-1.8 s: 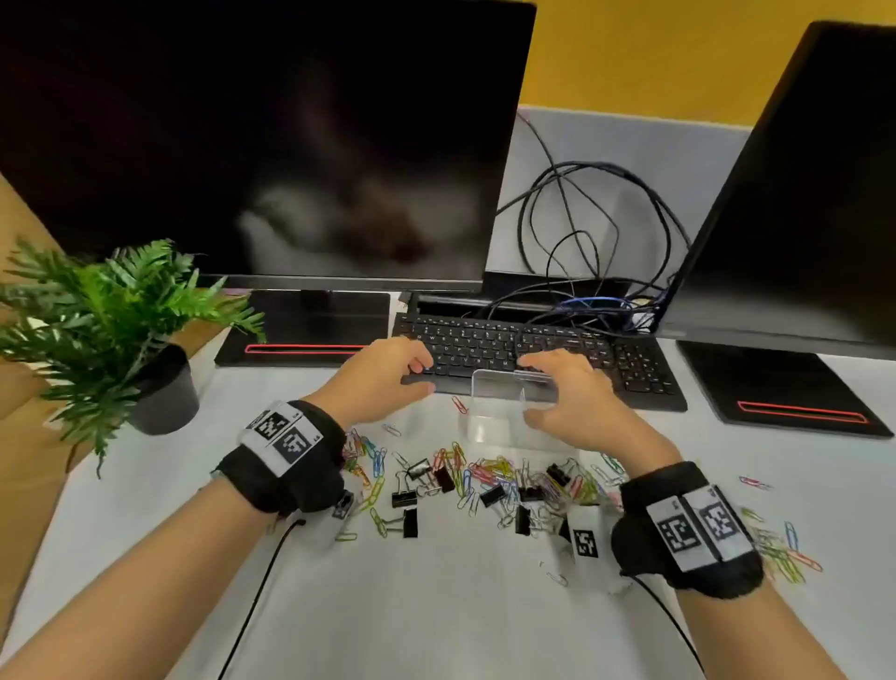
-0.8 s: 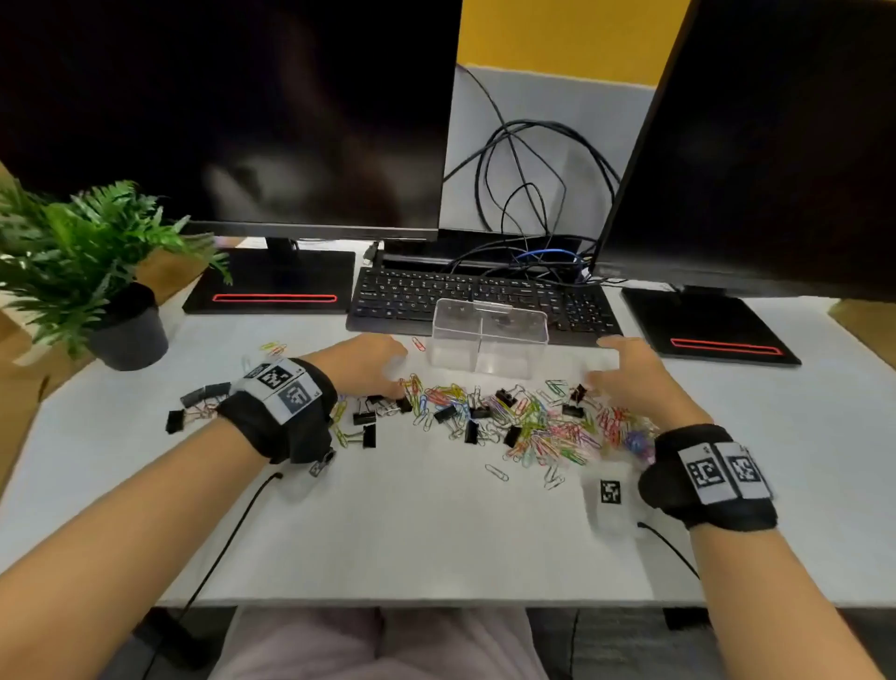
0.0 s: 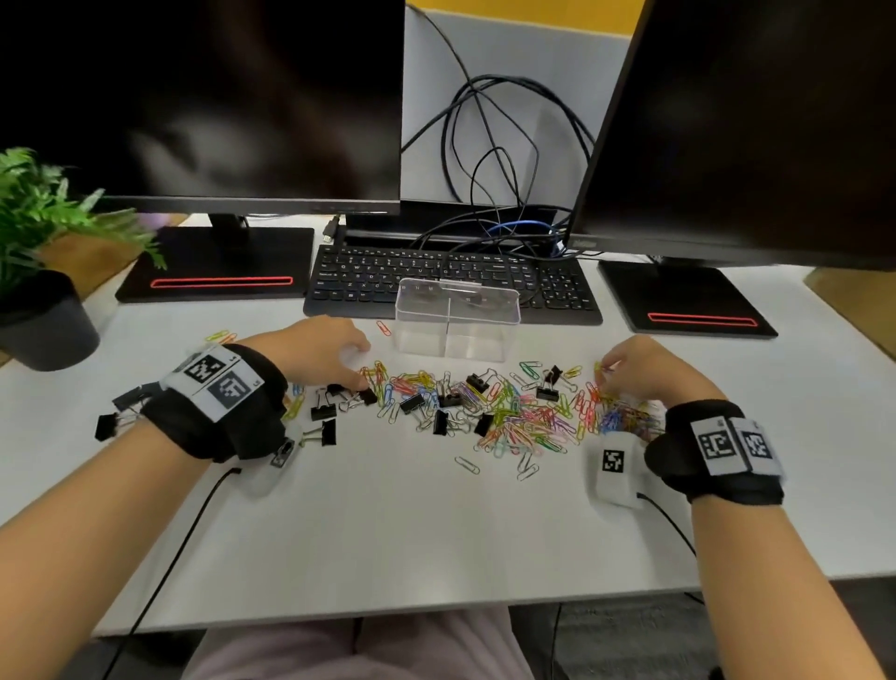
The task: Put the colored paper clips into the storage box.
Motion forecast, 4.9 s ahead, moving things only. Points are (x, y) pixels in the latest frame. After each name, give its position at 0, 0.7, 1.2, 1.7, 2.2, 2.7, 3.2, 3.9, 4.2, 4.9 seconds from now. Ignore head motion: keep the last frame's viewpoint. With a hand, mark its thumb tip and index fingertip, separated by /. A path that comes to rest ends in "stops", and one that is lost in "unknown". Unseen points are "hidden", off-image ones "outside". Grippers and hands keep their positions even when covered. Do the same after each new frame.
bunch of orange and blue paper clips: hidden hidden hidden hidden (575, 371) (572, 318) (524, 291) (476, 344) stops
left hand: (371, 379)/(370, 340) (394, 363)/(386, 291) (411, 332)/(408, 276) (418, 321)/(420, 284) stops
right hand: (606, 380)/(606, 375) (569, 390)/(557, 373) (577, 417)/(590, 373) (574, 401)/(569, 384) (580, 375)/(573, 364) (575, 318)/(577, 313) (531, 289)/(531, 281) (511, 296)/(501, 294) (546, 289)/(538, 281) (646, 422)/(669, 393)

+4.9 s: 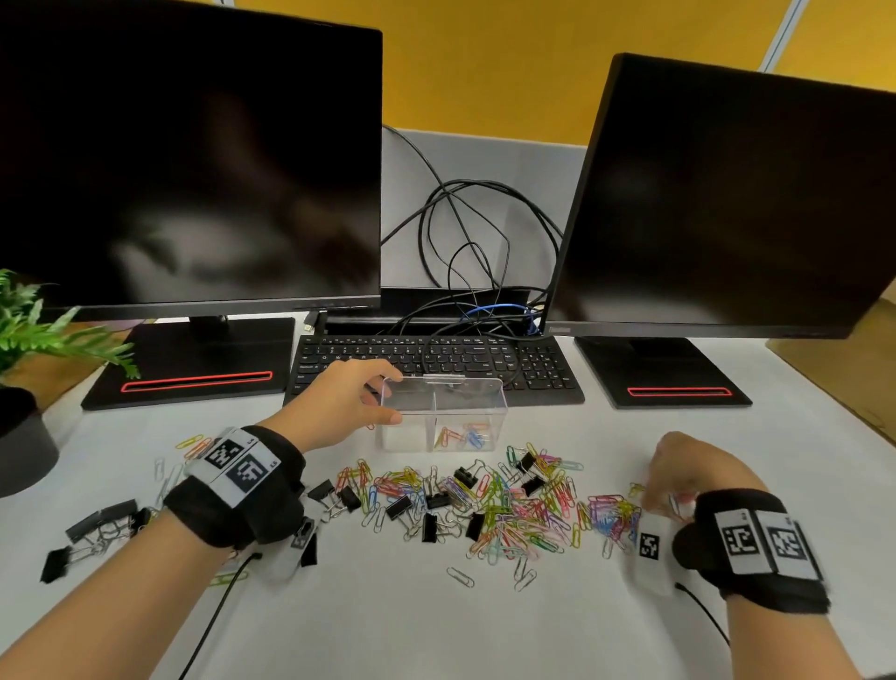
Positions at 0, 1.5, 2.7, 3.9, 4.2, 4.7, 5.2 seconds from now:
bunch of yellow and white paper clips: hidden hidden (541, 454) (473, 387) hidden hidden hidden
right hand: (641, 511)/(660, 477) (543, 470)/(559, 455) (545, 465)/(544, 459) (483, 375)/(474, 372) (497, 375)/(484, 370) (610, 484)/(605, 444) (594, 506)/(591, 471)

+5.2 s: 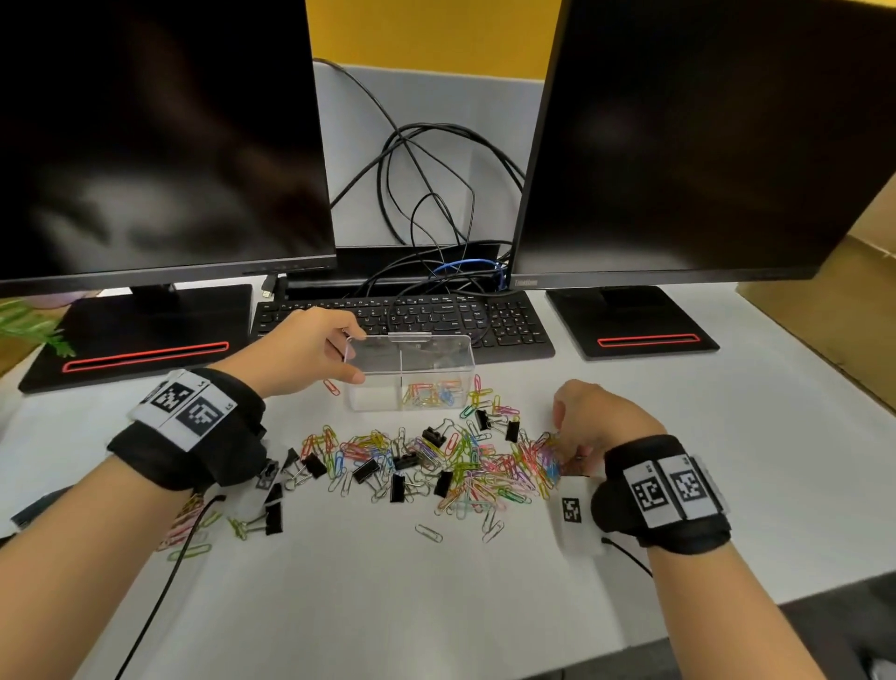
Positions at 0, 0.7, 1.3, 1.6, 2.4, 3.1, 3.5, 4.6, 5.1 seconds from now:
bunch of orange and purple paper clips: hidden hidden (525, 420) (528, 407) (449, 346) hidden hidden hidden hidden
right hand: (561, 456)/(559, 424) (525, 449)/(525, 409) (535, 410)/(528, 413) (531, 396)/(523, 397) (461, 331)/(447, 336) (447, 351)/(429, 357) (476, 333)/(465, 343) (518, 445)/(514, 417) (520, 428)/(510, 414)

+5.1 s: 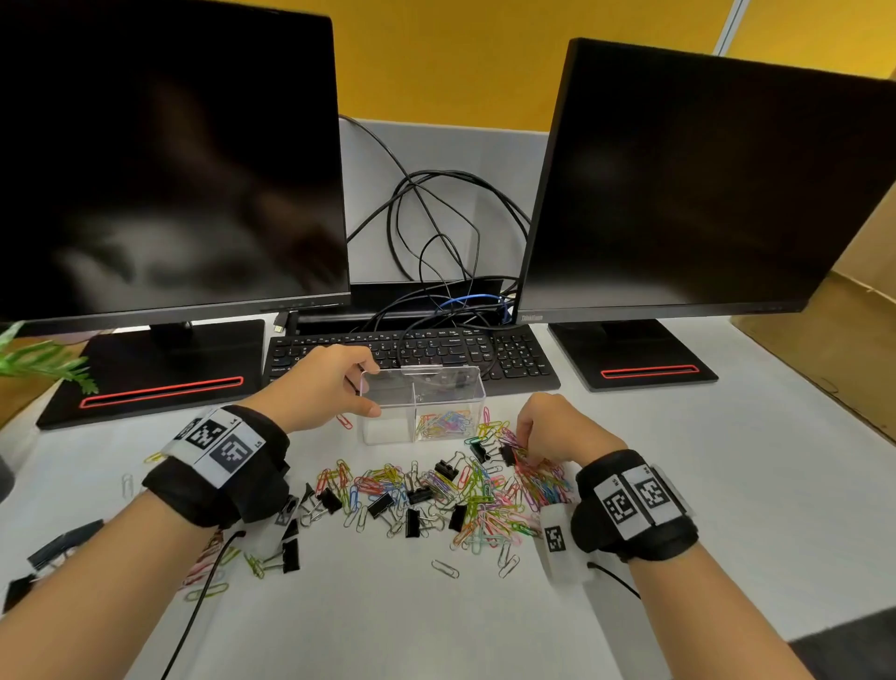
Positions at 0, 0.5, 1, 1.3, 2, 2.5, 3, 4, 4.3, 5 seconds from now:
bunch of pink and purple paper clips: hidden (516, 425) (493, 365) (459, 376) hidden hidden hidden hidden hidden hidden
bunch of yellow-green paper clips: hidden hidden hidden hidden hidden hidden hidden hidden (504, 434) (475, 367)
right hand: (530, 459)/(520, 446) (532, 420)/(515, 424) (502, 352)/(492, 356) (470, 367)/(452, 375) (462, 379)/(452, 388) (555, 465)/(560, 427) (555, 483)/(550, 446) (514, 468)/(507, 450) (512, 436)/(506, 435) (486, 347)/(480, 349)

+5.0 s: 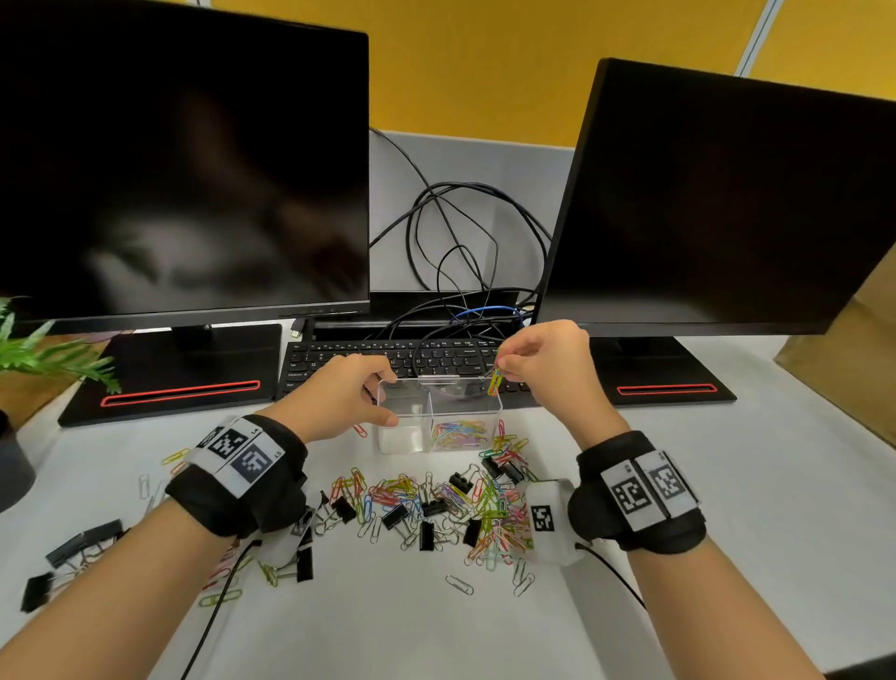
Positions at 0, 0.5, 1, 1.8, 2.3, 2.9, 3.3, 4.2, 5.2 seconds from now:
small bunch of colored paper clips: hidden hidden hidden hidden hidden (533, 402) (466, 385) hidden hidden
right hand: (505, 360)/(500, 362) (475, 392)/(468, 401) (519, 447)/(522, 425) (526, 472)/(529, 450) (531, 495)/(519, 469) (532, 409)/(527, 404) (468, 378)/(461, 375) (533, 434)/(501, 413) (620, 521)/(614, 496)

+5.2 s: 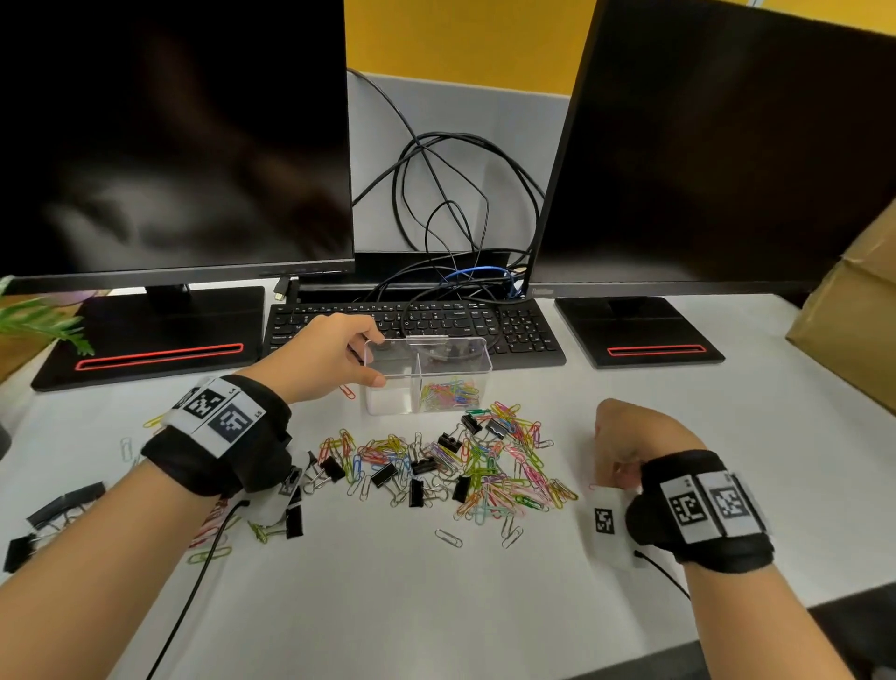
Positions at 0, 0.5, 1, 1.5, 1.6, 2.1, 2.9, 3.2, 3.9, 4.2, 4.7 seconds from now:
bunch of pink paper clips: hidden hidden hidden hidden (512, 437) (519, 398) (455, 353) hidden hidden hidden hidden
left hand: (388, 383)/(386, 345) (387, 384)/(385, 346) (387, 384)/(385, 346) (387, 383)/(386, 343) (387, 383)/(386, 344) (387, 384)/(386, 345) (386, 382)/(385, 346) (387, 383)/(383, 333) (570, 517)/(618, 520) (552, 523)/(580, 509) (463, 494)/(465, 478)
right hand: (607, 476)/(602, 453) (632, 466)/(629, 450) (529, 462)/(521, 443) (517, 456)/(515, 431) (514, 449)/(512, 432) (518, 389)/(508, 389) (456, 348)/(446, 346) (483, 327)/(476, 319) (632, 338)/(620, 331) (614, 335)/(601, 332) (579, 342)/(568, 340)

